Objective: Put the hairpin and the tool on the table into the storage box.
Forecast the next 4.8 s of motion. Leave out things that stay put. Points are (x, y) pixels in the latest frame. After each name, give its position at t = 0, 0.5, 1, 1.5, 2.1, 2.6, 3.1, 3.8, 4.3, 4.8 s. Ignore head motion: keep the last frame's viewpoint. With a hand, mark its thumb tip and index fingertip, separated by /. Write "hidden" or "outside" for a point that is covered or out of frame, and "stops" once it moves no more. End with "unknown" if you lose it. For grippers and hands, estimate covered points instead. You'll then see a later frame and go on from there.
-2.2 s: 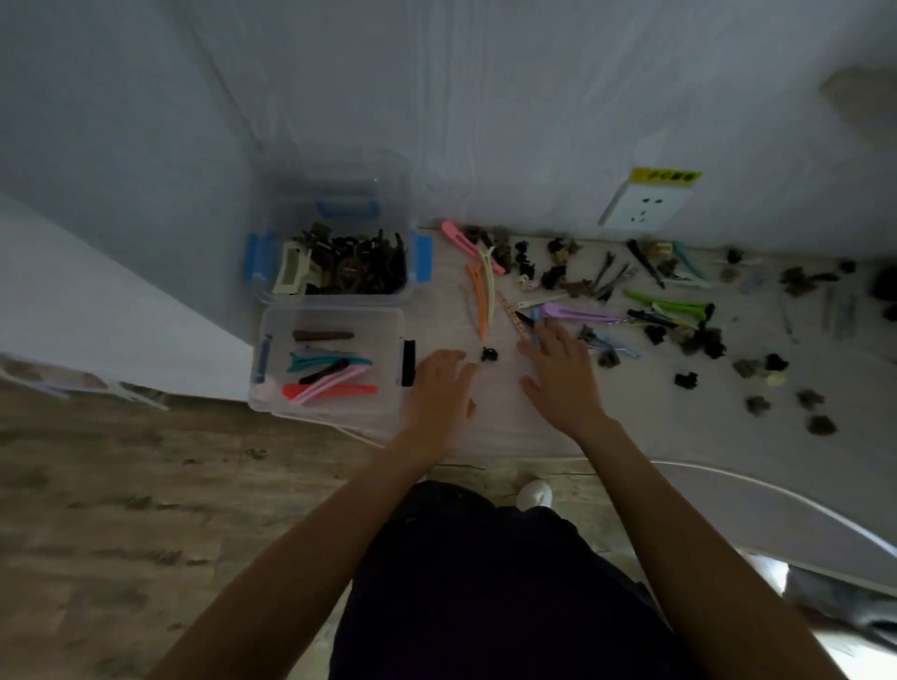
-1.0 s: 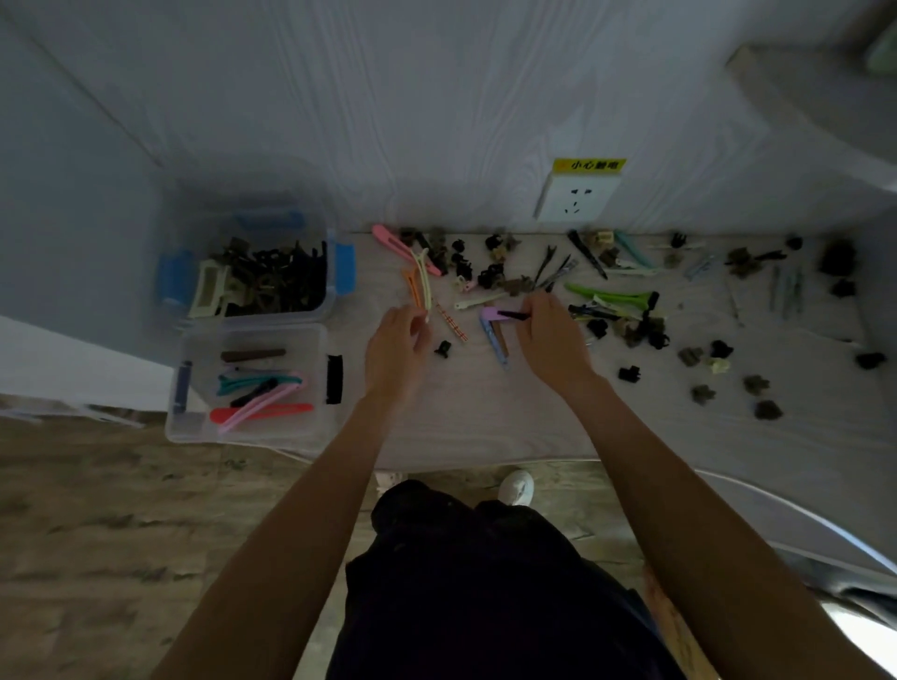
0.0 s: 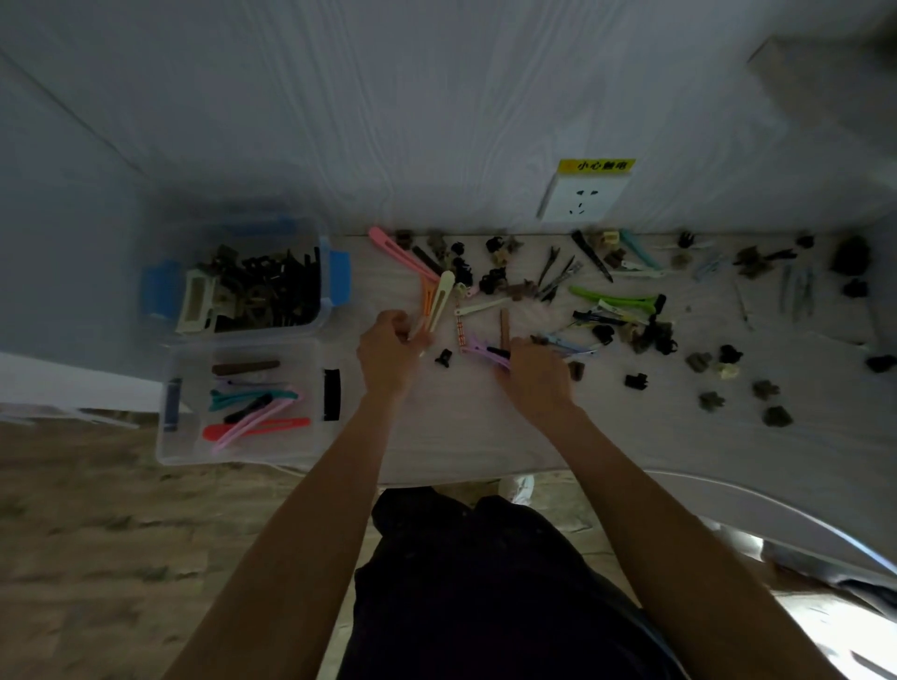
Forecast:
orange hair clip: (428, 301) (429, 303) (447, 281) (275, 390) (289, 384) (301, 380) stops
cream hair clip: (440, 301) (442, 315) (429, 316) (429, 316) (429, 316) (429, 316) (443, 295) (495, 324) (557, 361) (515, 356)
purple hair clip: (486, 352) (485, 322) (497, 325) (357, 318) (246, 390) (242, 404) stops
short black hair clip: (499, 352) (502, 312) (521, 323) (388, 313) (226, 378) hidden hidden hidden hidden hidden
light blue hair clip: (494, 343) (500, 331) (505, 319) (338, 316) (194, 397) hidden hidden hidden hidden hidden
brown hair clip: (505, 328) (504, 337) (502, 348) (368, 340) hidden hidden hidden hidden hidden hidden
left hand: (434, 332)/(408, 316) (421, 326)/(419, 325) (418, 311)/(422, 309) (242, 406)/(239, 397) (186, 417)/(204, 417) (427, 325)/(421, 309) (439, 318)/(435, 307) (464, 325)/(468, 321) (533, 362)/(538, 350) (506, 361)/(496, 352)
right hand: (500, 359)/(514, 351) (512, 327)/(517, 320) (496, 329)/(505, 352) (358, 333)/(358, 347) (228, 408)/(243, 368) (509, 336)/(503, 318) (583, 363)/(578, 337) (561, 358)/(569, 333) (601, 332)/(608, 341) (577, 320)/(575, 311)

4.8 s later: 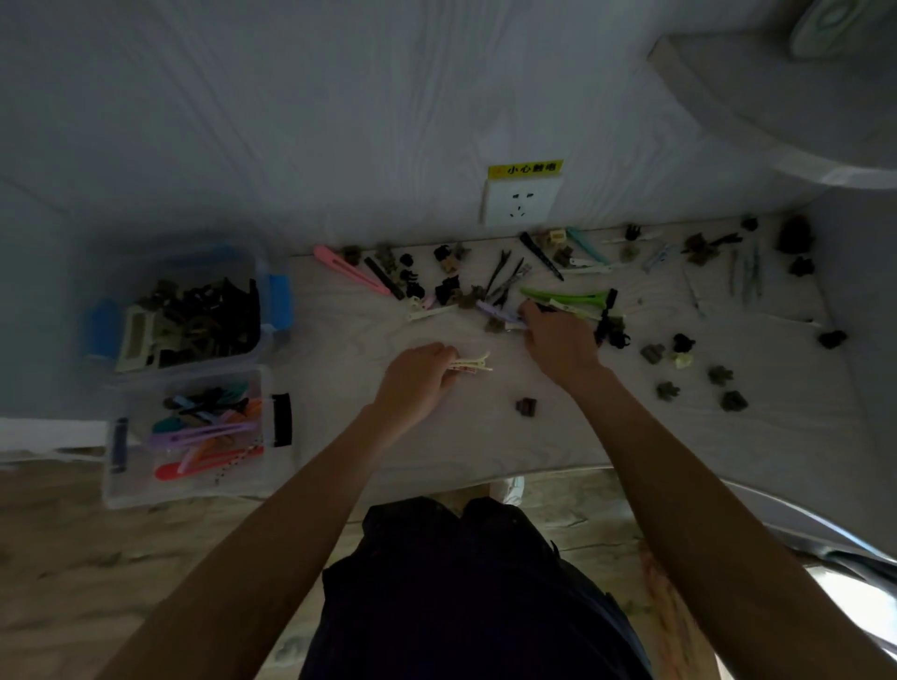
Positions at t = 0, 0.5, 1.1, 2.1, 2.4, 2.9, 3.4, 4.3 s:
cream hair clip: (469, 363) (423, 331) (217, 423) (210, 393) stops
pink hair clip: (349, 269) (349, 269) (349, 269) (341, 265) (357, 284) (403, 313) (402, 319) (255, 342)
flat black hair clip: (383, 276) (383, 276) (383, 276) (383, 276) (383, 276) (375, 268) (397, 312) (224, 359)
slim white hair clip: (432, 311) (432, 311) (432, 311) (432, 311) (436, 320) (437, 337) (440, 336) (340, 343)
left hand: (461, 369)/(452, 360) (424, 349)/(415, 342) (201, 442)/(206, 428) (360, 303)/(369, 272) (364, 299)/(364, 284) (382, 323)/(387, 290) (380, 325)/(375, 310) (203, 374)/(222, 349)
right hand: (529, 322)/(528, 313) (497, 279)/(501, 295) (233, 377)/(254, 386) (454, 327)/(433, 307) (460, 319)/(452, 315) (437, 319)/(450, 319) (450, 325)/(452, 324) (326, 322)/(324, 326)

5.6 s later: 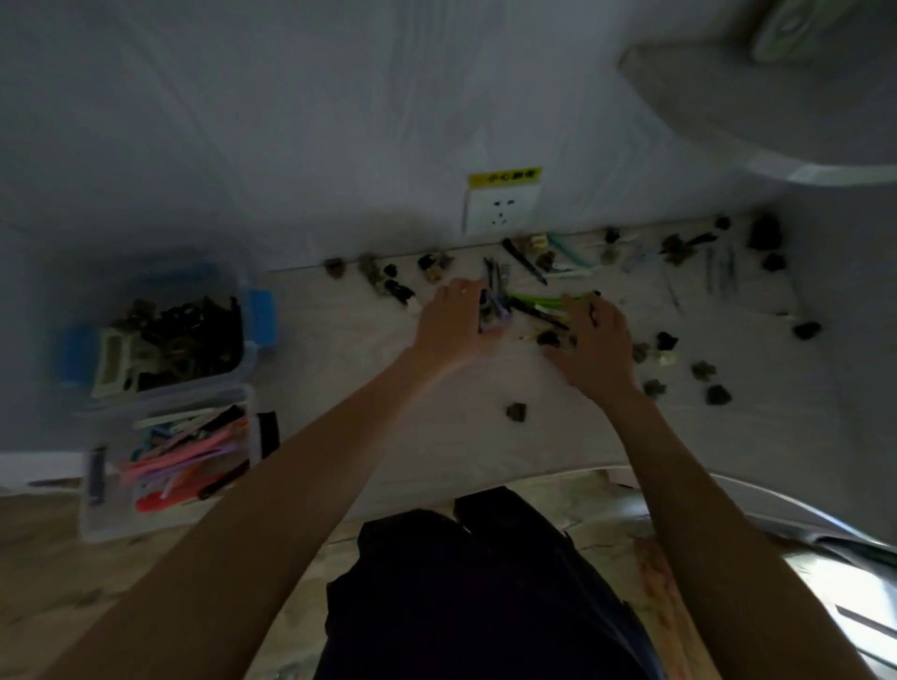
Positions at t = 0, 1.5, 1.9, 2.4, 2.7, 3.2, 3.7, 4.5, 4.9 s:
green hair clip: (544, 301) (567, 281) (557, 288) (540, 305) (527, 320) (531, 292) (382, 316) (189, 426) (177, 433)
bunch of thin dark hair clips: (495, 290) (494, 302) (494, 291) (486, 353) (486, 359) (469, 332) (302, 361) hidden hidden
left hand: (500, 322)/(482, 277) (487, 305)/(489, 292) (490, 295)/(494, 283) (473, 356)/(480, 342) (472, 363)/(472, 353) (460, 342)/(451, 339) (273, 388)/(278, 374) (106, 487)/(116, 464) (373, 356)/(384, 339)
right hand: (546, 341)/(571, 299) (564, 304)/(575, 297) (560, 302)/(567, 309) (551, 343)/(553, 306) (538, 339)/(541, 317) (534, 314)/(544, 302) (370, 353)/(388, 352) (187, 446)/(169, 415) (477, 338)/(470, 321)

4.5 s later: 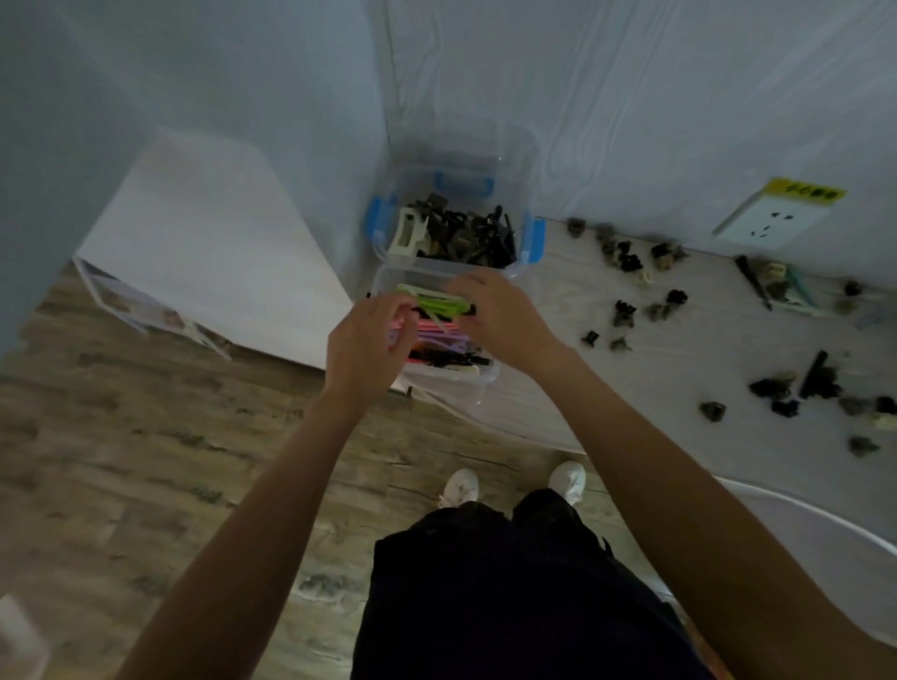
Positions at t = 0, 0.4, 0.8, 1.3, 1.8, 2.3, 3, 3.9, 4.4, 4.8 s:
green hair clip: (440, 304) (419, 306) stops
long black hair clip: (753, 280) (753, 280) (759, 292) (722, 316) (788, 343) (796, 371) (755, 324) (500, 279) hidden hidden
teal hair clip: (800, 287) (800, 287) (800, 287) (776, 337) (861, 352) outside (855, 318) (594, 256) (438, 292) hidden
left hand: (413, 314)/(412, 303) (642, 297)/(650, 288) (739, 293)/(771, 264) (728, 298)/(722, 292) (805, 358)/(792, 342) (807, 393)/(794, 365) (773, 333)/(756, 326) (510, 268)/(486, 283) (414, 336)/(412, 321) (404, 334)/(401, 318)
right hand: (458, 314)/(448, 285) (720, 322)/(713, 307) (797, 314)/(823, 272) (784, 339)/(784, 331) (880, 366)/(873, 360) outside (871, 327)/(875, 313) (585, 263)/(600, 280) (436, 310)/(436, 280) (450, 345)/(446, 314)

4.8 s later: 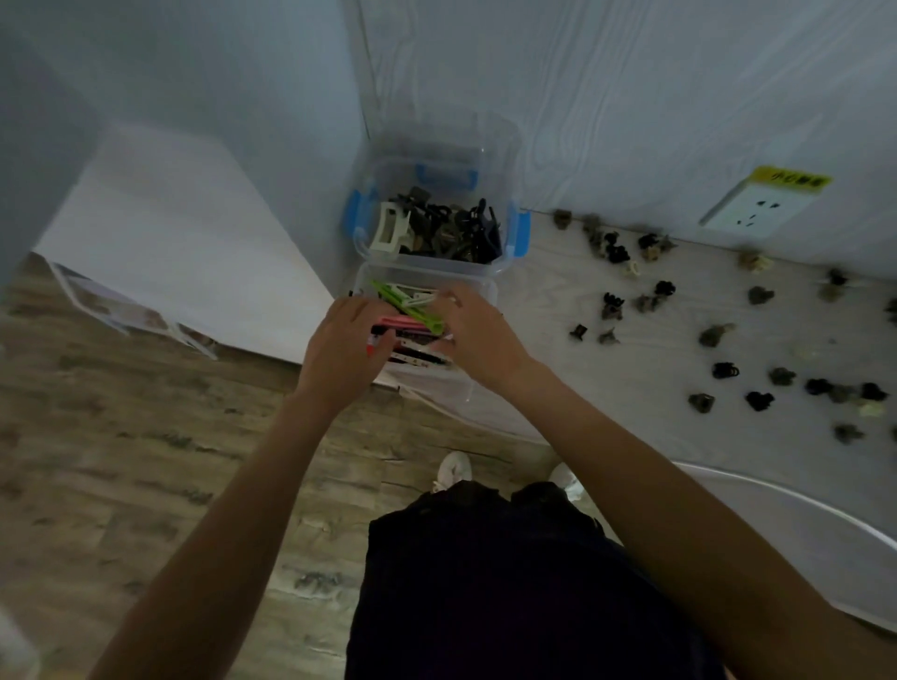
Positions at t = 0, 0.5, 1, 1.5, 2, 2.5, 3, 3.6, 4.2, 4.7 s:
thin mint hair clips: outside outside outside outside outside outside outside (824, 357) (861, 363) outside
small black pointed clip: outside outside outside outside outside outside outside (860, 375) outside outside
left hand: (389, 332)/(386, 316) (398, 325)/(398, 305) (746, 328)/(758, 313) (865, 321)/(877, 289) (841, 310)/(853, 285) (817, 316)/(837, 295) (864, 324)/(856, 319) (817, 359)/(830, 335) (866, 328)/(865, 311) (881, 335)/(877, 316)
right hand: (437, 342)/(432, 310) (450, 323)/(443, 323) (826, 396)/(818, 379) outside outside outside outside (862, 381)/(872, 382) outside outside

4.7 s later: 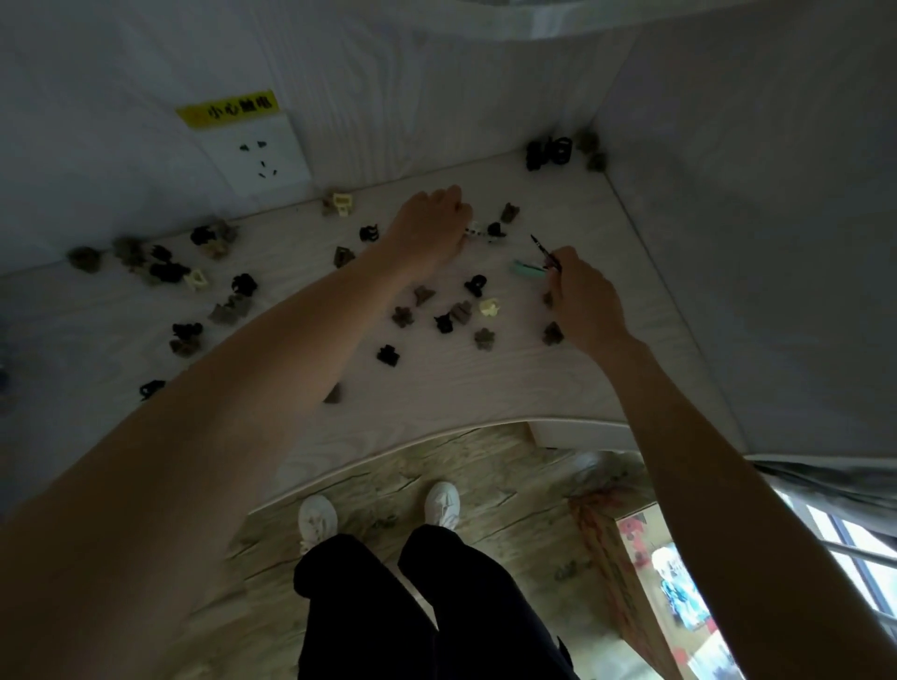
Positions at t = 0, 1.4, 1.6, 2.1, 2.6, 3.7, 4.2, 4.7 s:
handful of small claw clips: hidden hidden hidden hidden hidden (338, 345) (328, 356) (301, 352)
left hand: (466, 225)/(464, 205) outside outside outside (44, 437)/(22, 371) (333, 419)/(262, 339) (330, 373)/(321, 326) (284, 359)/(292, 332)
right hand: (554, 265)/(554, 263) outside outside outside (187, 427)/(183, 393) (364, 375)/(387, 315) (320, 383)/(339, 322) (289, 376)/(308, 334)

